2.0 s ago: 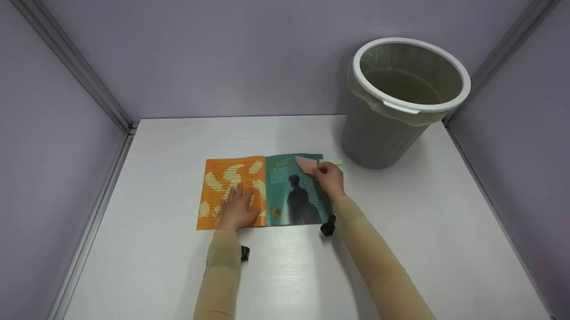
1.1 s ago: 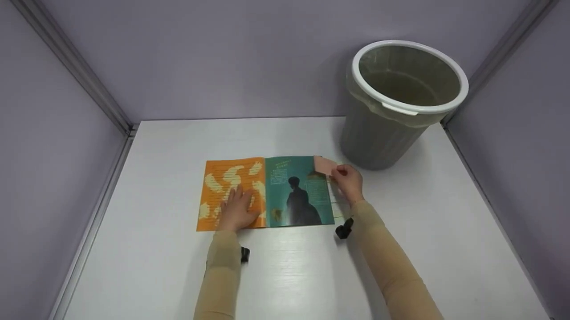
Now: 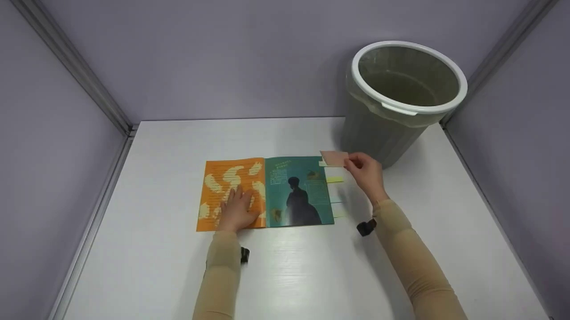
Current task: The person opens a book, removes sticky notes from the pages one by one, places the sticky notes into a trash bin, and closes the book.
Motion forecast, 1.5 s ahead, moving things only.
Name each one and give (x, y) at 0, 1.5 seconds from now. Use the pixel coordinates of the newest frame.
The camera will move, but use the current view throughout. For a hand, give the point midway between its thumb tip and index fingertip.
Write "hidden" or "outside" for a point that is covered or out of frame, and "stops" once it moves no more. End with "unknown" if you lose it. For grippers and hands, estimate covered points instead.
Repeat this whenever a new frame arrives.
pink square sticky note: (335, 159) (394, 101)
right hand: (345, 160) (410, 104)

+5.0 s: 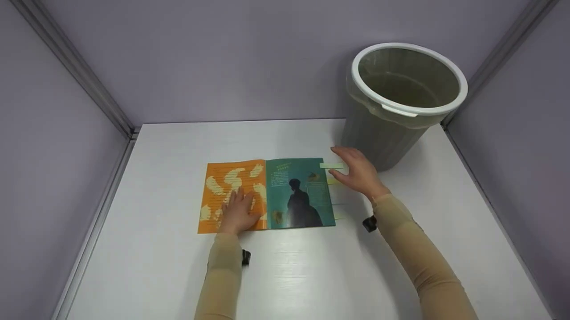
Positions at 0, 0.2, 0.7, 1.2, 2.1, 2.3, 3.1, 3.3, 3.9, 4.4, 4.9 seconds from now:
pale green sticky tab: (331, 165) (331, 165) (331, 165) (328, 165) (324, 165) (324, 165) (328, 167) (331, 168) (334, 159) (343, 148) (363, 131)
right hand: (331, 159) (330, 161) (330, 162) (331, 166) (328, 168) (327, 166) (336, 168) (337, 167) (340, 157) (349, 145) (371, 127)

